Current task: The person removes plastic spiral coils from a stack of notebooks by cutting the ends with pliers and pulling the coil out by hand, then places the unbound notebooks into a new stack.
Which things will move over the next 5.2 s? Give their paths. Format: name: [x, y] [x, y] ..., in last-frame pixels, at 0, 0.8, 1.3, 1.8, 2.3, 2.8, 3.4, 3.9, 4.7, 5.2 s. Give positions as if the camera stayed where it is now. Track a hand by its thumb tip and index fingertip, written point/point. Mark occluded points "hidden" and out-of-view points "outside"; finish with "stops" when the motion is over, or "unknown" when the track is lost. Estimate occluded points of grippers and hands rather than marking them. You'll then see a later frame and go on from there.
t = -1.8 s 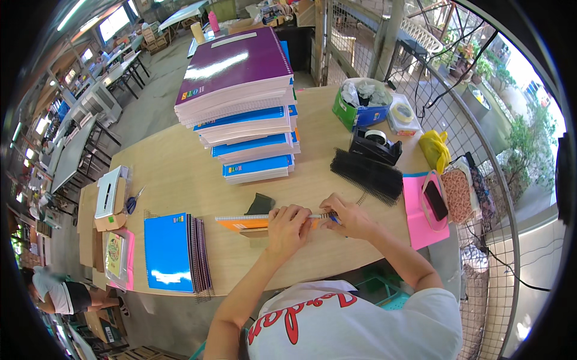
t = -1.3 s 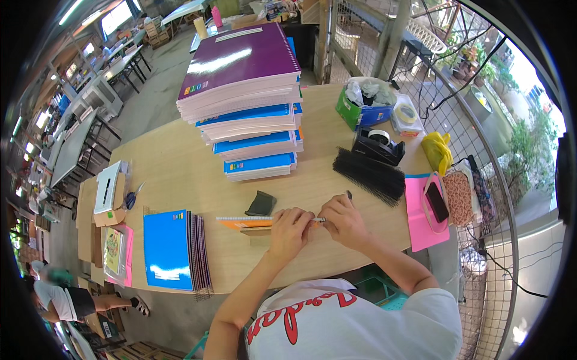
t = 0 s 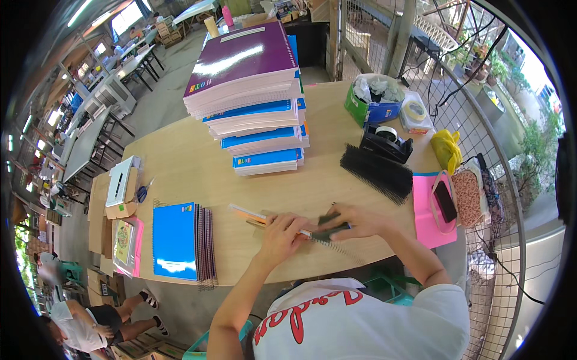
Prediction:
orange notebook: [260, 219] [285, 230] [287, 226] [290, 227] [293, 227] [296, 228] [310, 229] [309, 224] [311, 222] [219, 179]
blue-handled pliers: [350, 224] [350, 224] [350, 224] [350, 224] [350, 224] [350, 224] [341, 214] [237, 194] [243, 190] [201, 135]
dark green rubber pad: [328, 226] [302, 225] [294, 205] [279, 207] [264, 206] [255, 196] [287, 198] stops
black spiral coil: [329, 245] [325, 243] [307, 233] [306, 233] [292, 233] [283, 232] [290, 227] [292, 227] [293, 224] [203, 186]
left hand: [306, 236]/[306, 224] [281, 229]/[275, 223] [268, 220]/[247, 208] [269, 224]/[248, 211] [268, 224]/[246, 207] [245, 217]/[232, 198] [250, 222]/[243, 214] [250, 219]/[247, 214] [252, 219]/[246, 216] [182, 229]/[170, 215]
right hand: [337, 230]/[328, 218] [311, 226]/[303, 214] [298, 220]/[289, 209] [283, 217]/[277, 208] [272, 212]/[270, 203] [258, 207]/[254, 201] [343, 220]/[350, 202] [255, 210]/[247, 201] [260, 207]/[254, 191] [197, 158]/[201, 134]

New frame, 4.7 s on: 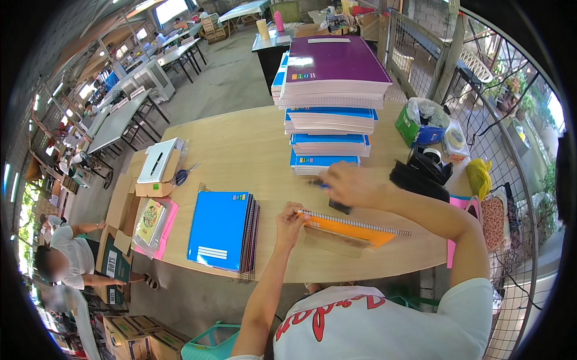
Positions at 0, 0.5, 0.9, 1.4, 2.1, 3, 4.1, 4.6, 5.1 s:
orange notebook: [350, 230] [261, 176] [215, 225] [225, 227] hidden [214, 228] stops
purple notebook: [334, 61] [334, 61] [334, 61] [334, 61] [334, 61] [343, 44] [326, 24] [312, 177] [292, 206]
blue-handled pliers: [320, 184] [309, 121] [242, 183] [253, 191] [389, 210] stops
black spiral coil: [355, 223] [316, 167] [240, 228] [248, 235] hidden [243, 231] stops
brown cardboard stand: [335, 238] [335, 238] [335, 238] [335, 238] [338, 230] [348, 218] [333, 224] stops
left hand: [309, 216]/[304, 212] [243, 214]/[228, 199] [183, 226]/[181, 219] [195, 232]/[191, 223] [367, 92]/[385, 84] [368, 83]/[381, 77] [316, 24]/outside [269, 187]/[255, 167] [270, 211]/[262, 202]
right hand: [326, 204]/[323, 188] [291, 143]/[295, 122] [241, 196]/[243, 181] [252, 203]/[256, 188] [356, 251]/[352, 235] [361, 227]/[359, 201] [368, 45]/[365, 36] [356, 174]/[358, 159] [323, 202]/[318, 191]

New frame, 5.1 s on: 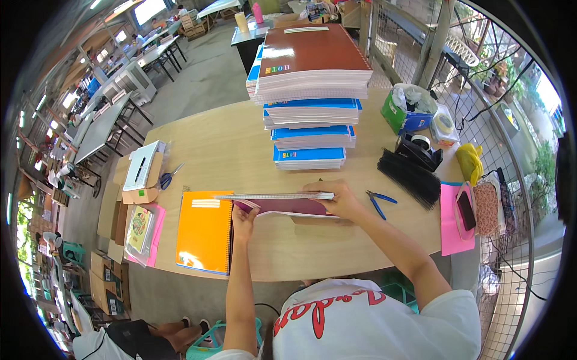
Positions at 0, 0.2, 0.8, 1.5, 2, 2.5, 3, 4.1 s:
purple notebook: [279, 203] [282, 204] [324, 221] [324, 217] [328, 215] [326, 223] [326, 224] [317, 219]
black spiral coil: hidden hidden hidden hidden hidden [400, 217] [411, 207] [388, 228]
left hand: [258, 209]/[249, 200] [261, 211]/[252, 202] [296, 228]/[284, 206] [359, 222]/[359, 207] [372, 213]/[367, 207] [356, 233]/[365, 228] [358, 233]/[365, 228] [358, 225]/[363, 221]
right hand: [311, 198]/[305, 188] [313, 201]/[306, 191] [345, 233]/[347, 212] [399, 187]/[401, 182] [407, 182]/[404, 175] [384, 223]/[379, 216] [379, 232]/[376, 228] [368, 204]/[368, 200]

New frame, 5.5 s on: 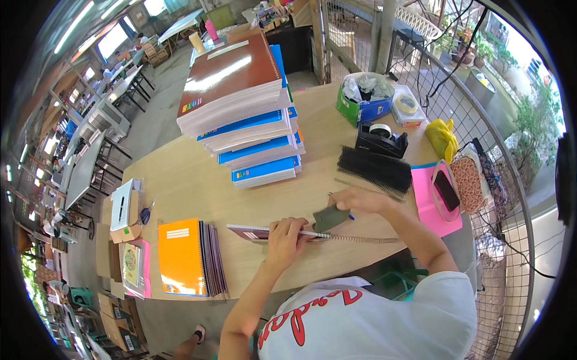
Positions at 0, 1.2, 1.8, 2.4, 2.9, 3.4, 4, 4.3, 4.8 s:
purple notebook: [266, 234] [256, 237] [252, 241] [239, 241] [224, 236] [228, 231] [234, 241] [244, 246] [239, 251]
blue-handled pliers: [350, 216] [350, 216] [350, 216] [350, 216] [350, 216] [340, 208] [327, 199] [218, 219] [212, 233]
dark green rubber pad: [330, 218] [307, 214] [293, 210] [273, 210] [254, 215] [247, 217] [282, 206] stops
black spiral coil: [352, 238] [328, 233] [312, 235] [306, 236] [295, 231] [287, 231] [290, 231] [290, 230] [292, 225]
left hand: [308, 236]/[305, 223] [290, 236]/[275, 231] [266, 236]/[241, 228] [269, 235]/[243, 226] [268, 234]/[237, 221] [244, 233]/[227, 220] [241, 232]/[237, 224] [243, 230]/[235, 218] [245, 229]/[230, 216]
right hand: [337, 204]/[329, 206] [315, 218]/[314, 209] [300, 226]/[297, 209] [276, 226]/[278, 219] [257, 209]/[253, 216] [250, 218]/[249, 216] [339, 204]/[343, 190] [256, 218]/[240, 204] [246, 225]/[243, 219]

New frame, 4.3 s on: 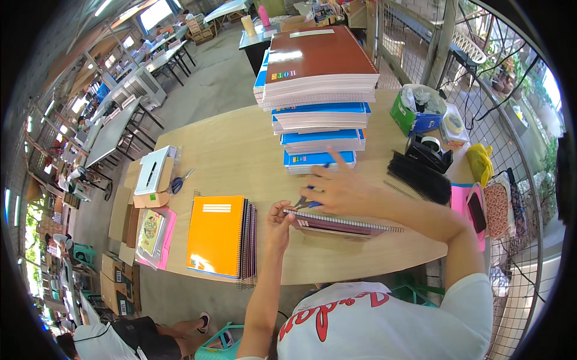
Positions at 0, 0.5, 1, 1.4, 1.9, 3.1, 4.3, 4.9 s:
purple notebook: [337, 227] [337, 227] [333, 218] [402, 238] [403, 239] stops
brown notebook: [318, 55] [318, 55] [318, 55] [318, 55] [318, 55] [332, 31] [330, 32] [327, 33]
blue-handled pliers: [311, 195] [293, 209] [356, 206] [423, 212] [404, 225] [412, 222] hidden [419, 225]
black spiral coil: [344, 222] [345, 220] [334, 204] [427, 228] [431, 229] [435, 225] stops
left hand: [295, 215]/[287, 202] [295, 215]/[282, 199] [297, 214]/[277, 189] [352, 86]/[369, 60] [347, 82]/[369, 73] [353, 74]/[369, 66] [355, 73]/[367, 56] [350, 70]/[359, 52]
right hand: [318, 205]/[306, 188] [304, 210]/[302, 204] [352, 224]/[350, 198] [419, 222]/[426, 200] [394, 232]/[407, 217] [399, 230]/[413, 212] [360, 76]/[365, 62] [356, 71]/[361, 57]

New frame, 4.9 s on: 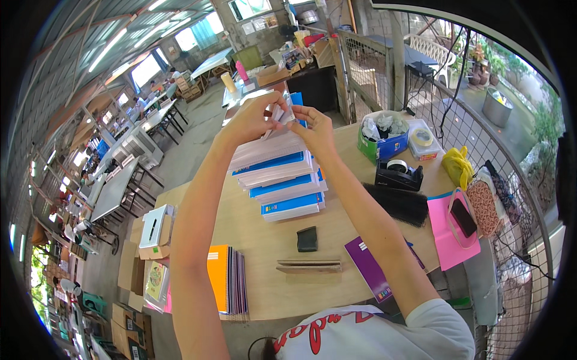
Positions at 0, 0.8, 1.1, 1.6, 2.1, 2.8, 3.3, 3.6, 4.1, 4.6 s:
brown notebook: [257, 101] [250, 105] [253, 92] [264, 205] [276, 258] [288, 263] stops
black spiral coil: hidden hidden hidden hidden hidden hidden hidden [351, 247] [339, 257] [337, 260]
left hand: [279, 127]/[283, 110] [240, 104]/[252, 93] [252, 85]/[257, 61] [224, 223]/[217, 205] [271, 266]/[260, 255] [323, 261]/[326, 249] [328, 254]/[328, 252] [327, 261]/[329, 256] [325, 261]/[326, 257] [331, 262]/[329, 260]
right hand: [287, 126]/[293, 111] [277, 126]/[285, 97] [237, 103]/[261, 83] [305, 211]/[303, 199] [314, 256]/[298, 249] [335, 269]/[331, 257] [373, 210]/[369, 206] [348, 248]/[342, 244] [345, 259]/[342, 255] [343, 264]/[340, 257]

